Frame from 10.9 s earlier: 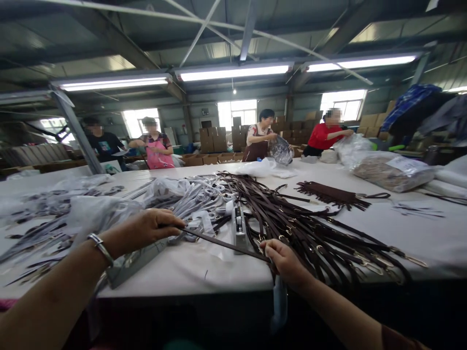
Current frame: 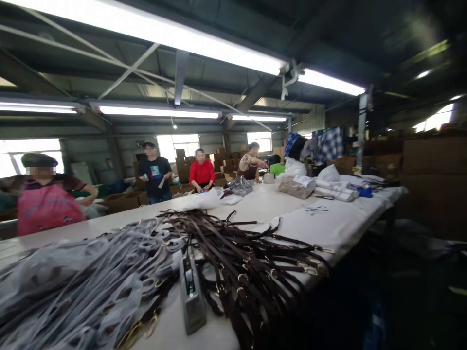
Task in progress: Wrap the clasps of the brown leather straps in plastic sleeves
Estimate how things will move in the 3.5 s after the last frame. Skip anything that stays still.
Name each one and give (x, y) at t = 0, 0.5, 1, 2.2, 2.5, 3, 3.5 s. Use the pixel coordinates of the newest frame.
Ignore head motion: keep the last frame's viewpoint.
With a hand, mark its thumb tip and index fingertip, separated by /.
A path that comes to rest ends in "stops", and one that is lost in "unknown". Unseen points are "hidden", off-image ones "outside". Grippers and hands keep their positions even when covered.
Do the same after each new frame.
translucent plastic sleeve: hidden hidden (200, 349) (202, 338) (196, 345) outside (191, 348)

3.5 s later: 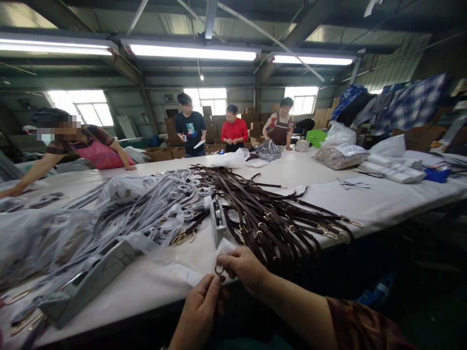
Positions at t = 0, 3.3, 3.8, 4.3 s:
brown leather strap with gold clasps: (218, 282) (209, 309) (219, 288) (218, 292)
translucent plastic sleeve: (224, 252) (268, 288) (256, 288) (236, 292)
right hand: (218, 257)/(222, 266) (247, 268)/(252, 271) (240, 257)/(247, 263) (220, 263)/(226, 269)

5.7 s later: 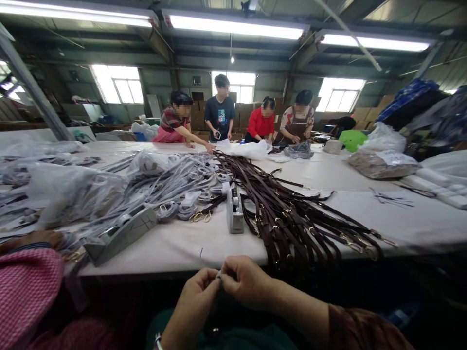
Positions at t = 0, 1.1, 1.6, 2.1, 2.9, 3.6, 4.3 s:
brown leather strap with gold clasps: (217, 290) (220, 271) (207, 281) (221, 305) (217, 307) (223, 303) (222, 305)
translucent plastic sleeve: (220, 277) (257, 278) (271, 277) (239, 292) (222, 284) (220, 287) (218, 289)
left hand: (226, 277)/(224, 282) (202, 305)/(205, 297) unknown
right hand: (227, 276)/(227, 281) (251, 239)/(254, 246) (262, 242)/(264, 249) (237, 282)/(237, 286) (229, 291)/(230, 298) (230, 288)/(231, 292) (225, 286)/(228, 292)

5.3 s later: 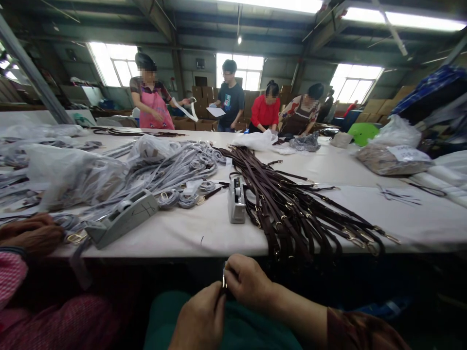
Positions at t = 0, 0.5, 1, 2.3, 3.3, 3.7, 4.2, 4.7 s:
brown leather strap with gold clasps: (223, 285) (196, 232) (218, 213) (209, 219) (213, 265) (215, 290) (212, 282) (220, 286)
translucent plastic sleeve: (225, 266) (229, 264) (236, 247) (238, 255) (257, 292) (225, 279) (216, 263) (220, 273)
left hand: (227, 295)/(230, 298) (194, 240)/(197, 226) (204, 206)/(218, 209) (200, 223)/(192, 237) (213, 267)/(215, 272) (221, 289)/(228, 284) (217, 284)/(228, 277) (228, 289)/(232, 301)
right hand: (229, 275)/(229, 279) (228, 225)/(229, 230) (229, 204)/(231, 210) (229, 215)/(234, 222) (228, 255)/(227, 258) (230, 252)/(226, 244) (228, 274)/(215, 277) (231, 274)/(220, 275)

